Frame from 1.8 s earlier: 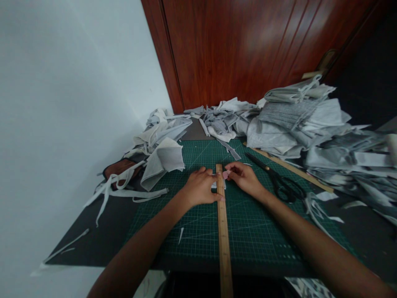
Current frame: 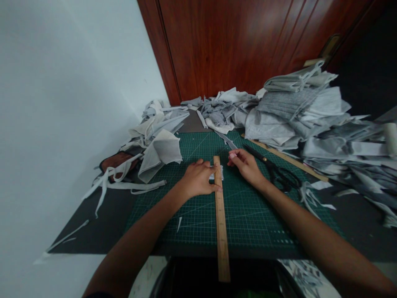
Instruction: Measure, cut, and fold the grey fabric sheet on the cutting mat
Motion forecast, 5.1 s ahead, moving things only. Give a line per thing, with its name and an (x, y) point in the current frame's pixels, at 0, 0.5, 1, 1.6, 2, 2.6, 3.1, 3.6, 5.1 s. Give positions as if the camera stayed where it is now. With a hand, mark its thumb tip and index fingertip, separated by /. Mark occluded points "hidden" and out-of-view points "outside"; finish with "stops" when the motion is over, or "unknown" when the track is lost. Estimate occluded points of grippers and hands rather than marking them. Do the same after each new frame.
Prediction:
pink tailor's chalk: (232, 155) (228, 157) (224, 164) (223, 166) (223, 166) (224, 177) (223, 167) (222, 165) (224, 177)
right hand: (229, 154)/(229, 155) (226, 158)/(225, 154) (224, 163)/(220, 168) (224, 164)/(220, 168) (224, 165)/(219, 169) (224, 177)/(223, 184) (224, 166)/(220, 171) (225, 165)/(219, 167) (225, 177)/(222, 183)

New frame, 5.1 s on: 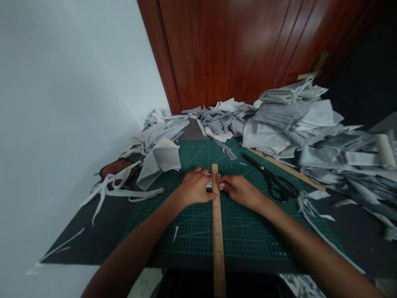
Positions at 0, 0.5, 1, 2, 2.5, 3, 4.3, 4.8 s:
wooden ruler: (217, 225) (217, 225) (231, 210) (236, 193) stops
pink tailor's chalk: (222, 185) (236, 172) stops
large black scissors: (270, 176) (270, 176) (270, 176) (266, 178) (270, 198) (275, 214) (209, 234) (210, 239)
left hand: (218, 199)/(217, 177) (218, 199)/(216, 177) (206, 179)/(208, 170) (207, 182)/(207, 183) (206, 183)/(213, 185) (207, 183)/(214, 180) (209, 195)/(217, 181) (214, 187)/(217, 178)
right hand: (223, 185)/(220, 192) (236, 171)/(235, 167) (217, 201)/(219, 203) (275, 190)/(273, 190) (273, 210)/(281, 213) (291, 211)/(278, 211) (230, 236)/(218, 231) (232, 249)/(219, 238)

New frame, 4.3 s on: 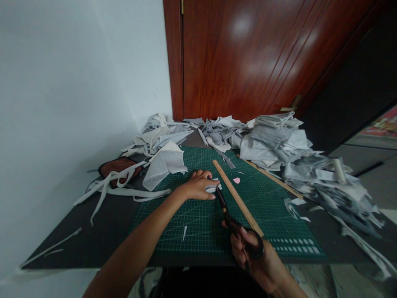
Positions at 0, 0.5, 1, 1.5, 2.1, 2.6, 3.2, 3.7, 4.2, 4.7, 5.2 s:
small grey fabric piece: (213, 186) (214, 185) (213, 187) (217, 188) (216, 202) (217, 201) (216, 201) stops
large black scissors: (232, 222) (233, 226) (234, 219) (237, 221) (240, 254) (242, 253) (245, 253) (245, 252) (243, 255) (240, 253) (241, 251)
left hand: (213, 199)/(220, 186) (216, 192)/(219, 184) (216, 196)/(219, 184) (219, 189)/(221, 184) (218, 207)/(223, 201) (219, 207)/(223, 207) (219, 208)/(223, 204) (219, 209)/(223, 207) stops
right hand: (243, 228)/(227, 227) (246, 237)/(229, 233) (244, 223)/(229, 224) (252, 229)/(233, 226) (261, 286)/(238, 280) unknown

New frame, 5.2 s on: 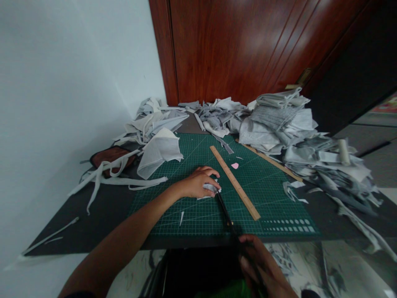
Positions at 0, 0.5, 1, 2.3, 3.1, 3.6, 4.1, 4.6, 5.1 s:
right hand: (241, 254)/(237, 242) (246, 249)/(243, 241) (246, 252)/(241, 243) (245, 259)/(238, 239) (253, 254)/(240, 243) (248, 254)/(242, 243) (250, 256)/(242, 242) (246, 244)/(243, 241) (245, 245)/(241, 237)

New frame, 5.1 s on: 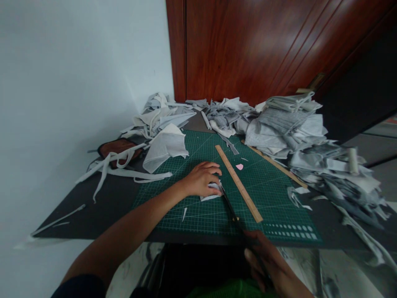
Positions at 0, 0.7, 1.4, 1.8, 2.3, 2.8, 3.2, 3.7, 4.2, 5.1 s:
large black scissors: (240, 229) (240, 230) (239, 225) (239, 225) (239, 226) (238, 223) (237, 223) (236, 219) stops
right hand: (247, 245)/(242, 238) (250, 248)/(243, 242) (246, 240)/(241, 234) (245, 239)/(242, 235) (244, 238)/(242, 234) (243, 236)/(240, 234) (243, 240)/(240, 232) (240, 230)/(239, 228) (239, 232)/(238, 229) (238, 227)/(237, 224)

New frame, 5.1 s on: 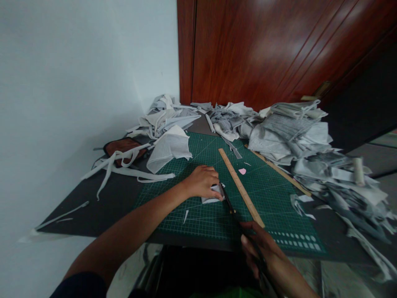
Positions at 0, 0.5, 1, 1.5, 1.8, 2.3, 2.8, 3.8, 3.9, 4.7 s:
small grey fabric piece: (214, 193) (213, 194) (215, 193) (215, 193) (214, 193) (214, 196) (216, 179) (220, 173) stops
large black scissors: (239, 222) (237, 222) (247, 223) (283, 189) (278, 184) (280, 188) stops
left hand: (223, 199)/(215, 188) (223, 201)/(216, 188) (223, 198)/(215, 188) (221, 200)/(220, 188) (220, 201)/(221, 187) (220, 200)/(217, 191) (224, 174)/(218, 171) (219, 169)/(212, 165) (220, 169)/(214, 169) (223, 168)/(217, 169)
right hand: (241, 233)/(239, 230) (238, 234)/(236, 230) (255, 239)/(250, 230) (282, 198)/(283, 196) (278, 193)/(271, 191) (237, 188)/(231, 192) unknown

